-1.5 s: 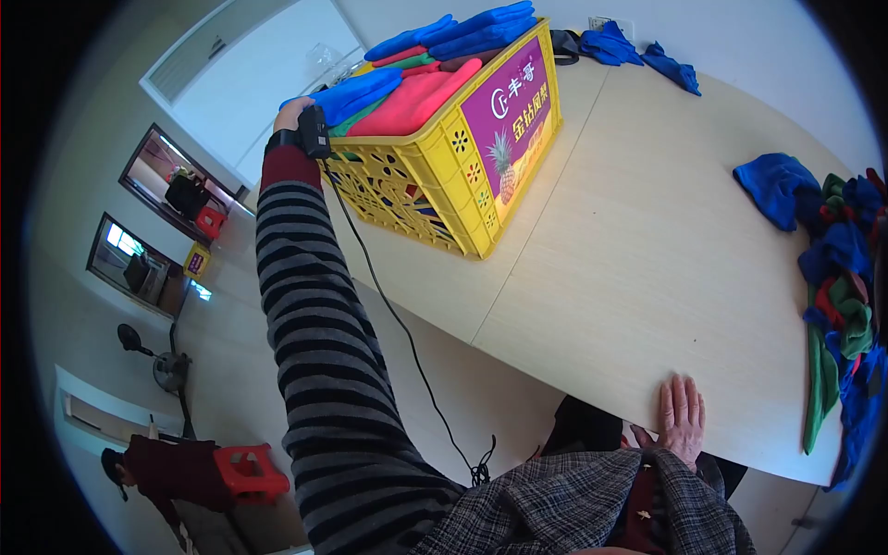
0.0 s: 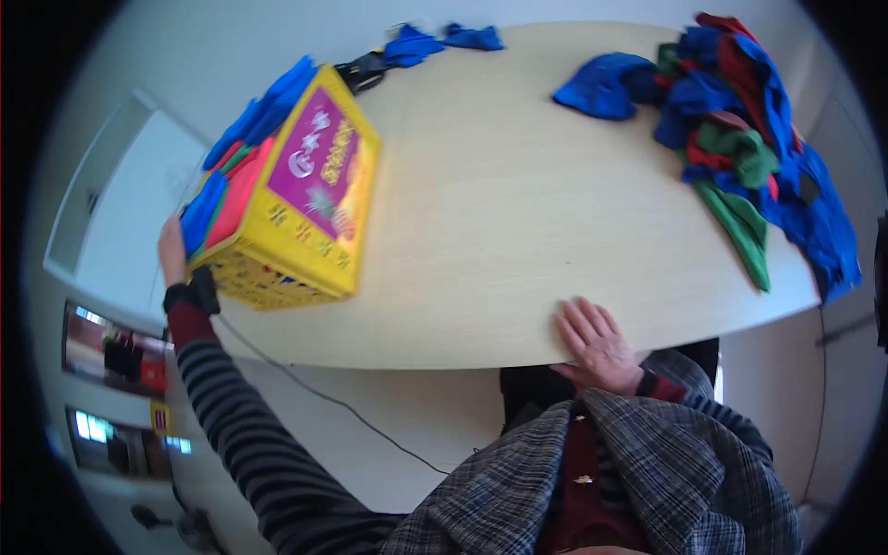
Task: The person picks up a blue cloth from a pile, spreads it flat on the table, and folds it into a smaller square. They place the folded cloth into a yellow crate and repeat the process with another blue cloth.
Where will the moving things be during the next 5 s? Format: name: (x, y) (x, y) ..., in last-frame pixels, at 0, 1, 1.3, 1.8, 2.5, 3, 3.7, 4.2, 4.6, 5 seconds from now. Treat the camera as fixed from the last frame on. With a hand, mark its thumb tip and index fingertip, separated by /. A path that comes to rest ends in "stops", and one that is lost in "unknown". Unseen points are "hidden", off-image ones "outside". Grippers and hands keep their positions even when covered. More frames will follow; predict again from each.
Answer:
blue microfiber cloth: (601, 86) (601, 86) (623, 85) (623, 86) (649, 128) (797, 304) (784, 402) hidden (853, 314) (814, 355)
left hand: (175, 214)/(175, 212) (543, 326)/(534, 320) unknown
right hand: (561, 367)/(559, 314) (641, 121)/(638, 112) (640, 118)/(636, 114) (643, 117)/(640, 116) (673, 108)/(669, 111) unknown

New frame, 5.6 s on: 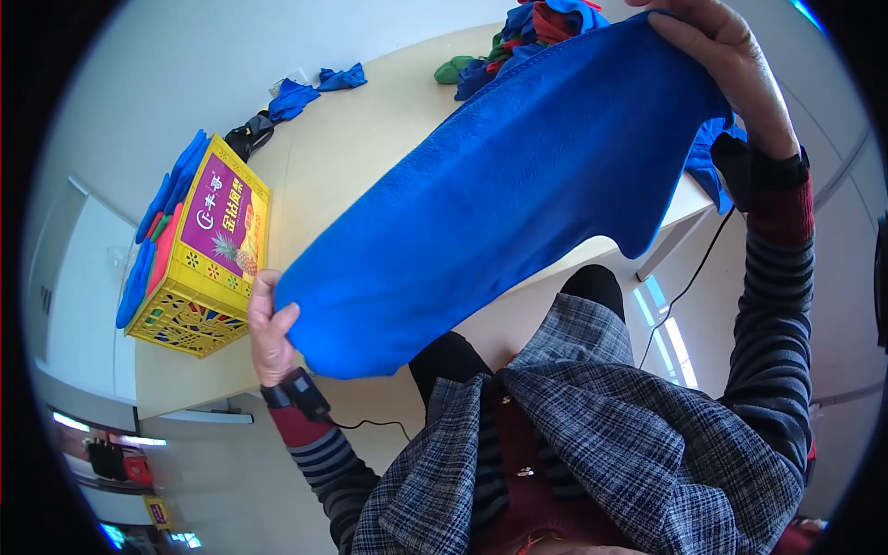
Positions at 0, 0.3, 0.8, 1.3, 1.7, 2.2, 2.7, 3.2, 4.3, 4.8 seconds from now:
blue microfiber cloth: (506, 194) (438, 234) (427, 262) (449, 258) (453, 261) (443, 259) (444, 234) (446, 235) (419, 228) (333, 300)
left hand: (295, 305)/(282, 279) (270, 241)/(260, 220) (339, 301)/(329, 286) (300, 366)/(289, 369) (302, 367)/(300, 369) (288, 355)/(282, 355) (431, 245)/(419, 232) (436, 254)/(425, 243) (342, 346)/(340, 349) (259, 331)/(230, 340)
right hand: (650, 10)/(635, 9) (519, 63)/(503, 63) (506, 247)/(490, 228) (619, 266)/(620, 257) (608, 265)/(602, 262) (603, 222)/(598, 209) (444, 256)/(428, 242) (446, 250)/(438, 239) (486, 67)/(468, 61) unknown

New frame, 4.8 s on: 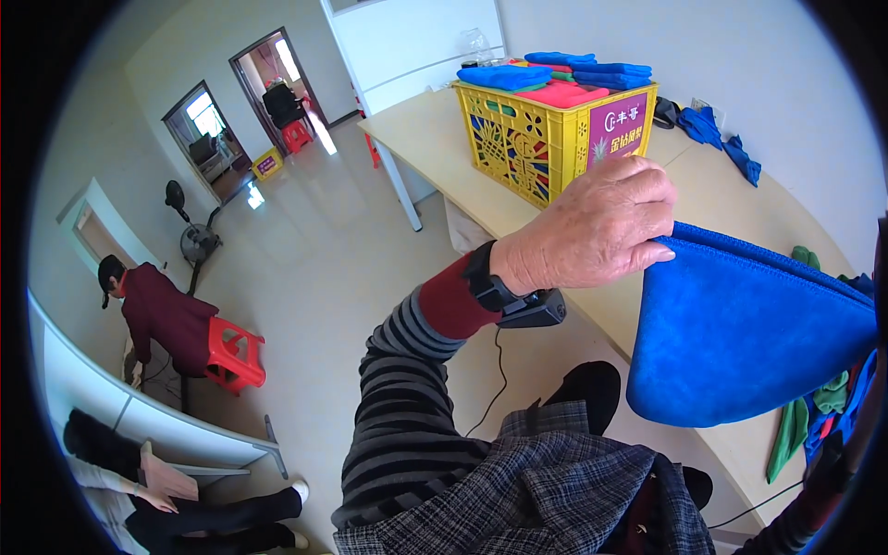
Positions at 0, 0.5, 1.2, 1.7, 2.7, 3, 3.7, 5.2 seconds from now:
blue microfiber cloth: (735, 326) (769, 318) (770, 290) (709, 336) (700, 324) (700, 325) (692, 315) (787, 271)
left hand: (665, 259)/(655, 237) (681, 202)/(684, 181) (679, 195)/(686, 189) (641, 363)/(649, 356) (636, 285)/(639, 281) (634, 288)/(638, 284) (628, 274)/(630, 274) (698, 169)/(701, 163)

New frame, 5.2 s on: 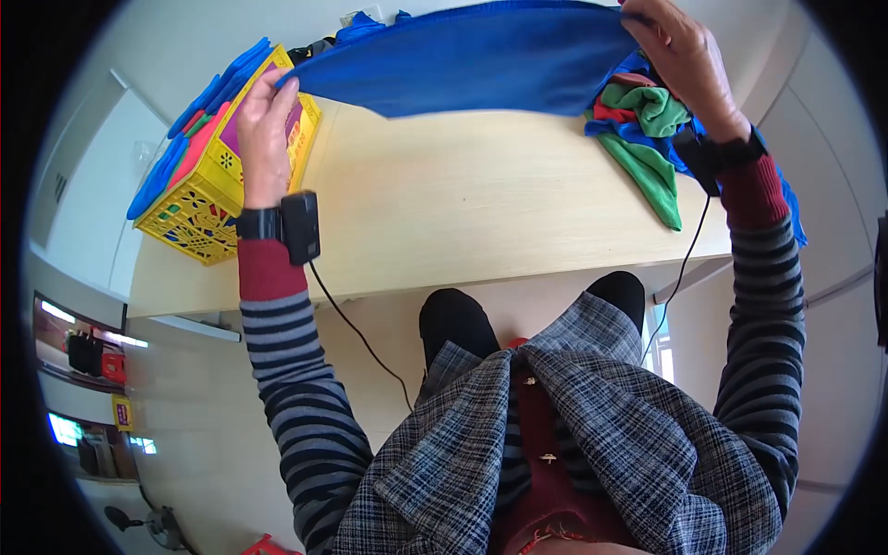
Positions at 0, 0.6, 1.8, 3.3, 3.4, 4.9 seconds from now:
blue microfiber cloth: (465, 62) (485, 194) (480, 207) (479, 210) (479, 210) (495, 205)
left hand: (300, 86)/(303, 78) (385, 279)/(385, 270) (416, 234)/(402, 205) (448, 163)/(437, 145) (444, 165)/(433, 147) (407, 284)/(415, 258)
right hand: (628, 36)/(622, 29) (589, 248)/(590, 242) (526, 189)/(537, 161) (479, 155)/(485, 134) (486, 152)/(493, 131) (572, 262)/(573, 219)

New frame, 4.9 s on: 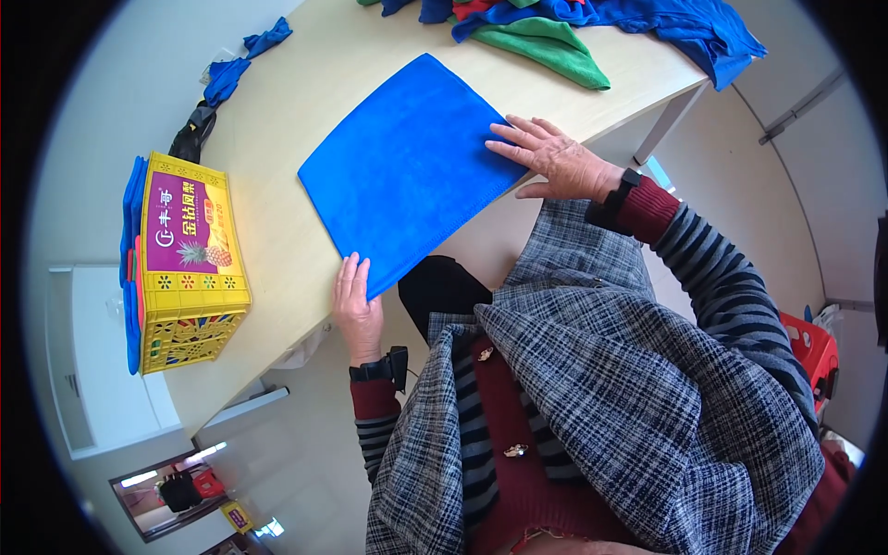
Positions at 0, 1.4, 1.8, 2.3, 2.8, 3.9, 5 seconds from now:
blue microfiber cloth: (407, 169) (396, 176) (387, 178) (390, 179) (395, 186) (406, 179) (381, 192)
left hand: (371, 284)/(364, 258) (317, 220)/(314, 222) (315, 227)/(297, 220) (337, 252)/(310, 248) (339, 260)/(316, 254) (404, 252)/(381, 224) (389, 244)/(383, 246)
right hand: (514, 183)/(491, 141) (438, 94)/(446, 91) (450, 108)/(454, 95) (465, 121)/(464, 93) (481, 120)/(468, 100) (416, 222)/(406, 182) (456, 179)/(432, 175)

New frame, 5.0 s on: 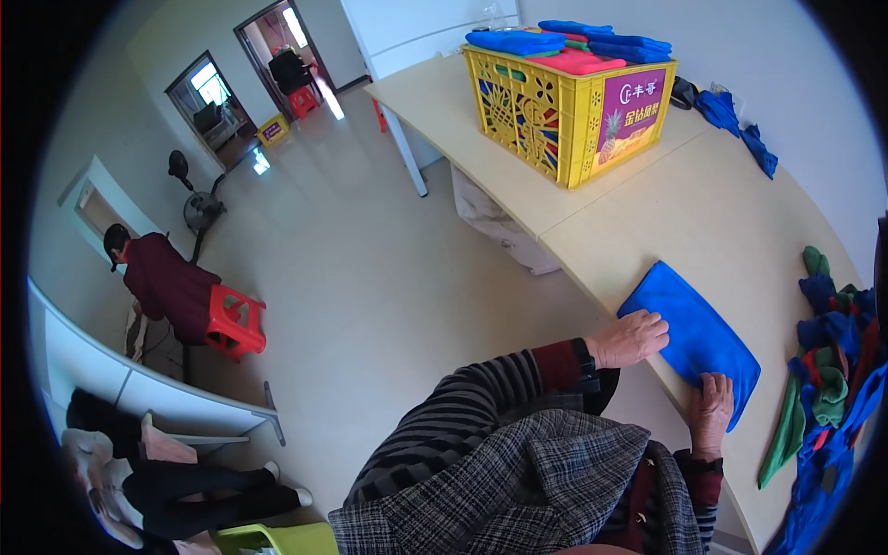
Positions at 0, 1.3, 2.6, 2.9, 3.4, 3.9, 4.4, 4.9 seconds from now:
blue microfiber cloth: (694, 337) (689, 338) (725, 322) (706, 336) (707, 348) (703, 347) (704, 347) (685, 330)
left hand: (654, 349)/(654, 345) (669, 364)/(668, 361) (647, 281)/(657, 277) (629, 292)/(628, 288) (657, 301)/(643, 288) (663, 308)/(660, 298) (660, 285)/(660, 284) (638, 258)/(639, 261)
right hand: (700, 395)/(705, 377) (711, 397)/(717, 376) (766, 408)/(772, 389) (738, 431)/(749, 405) (685, 353)/(710, 337) unknown

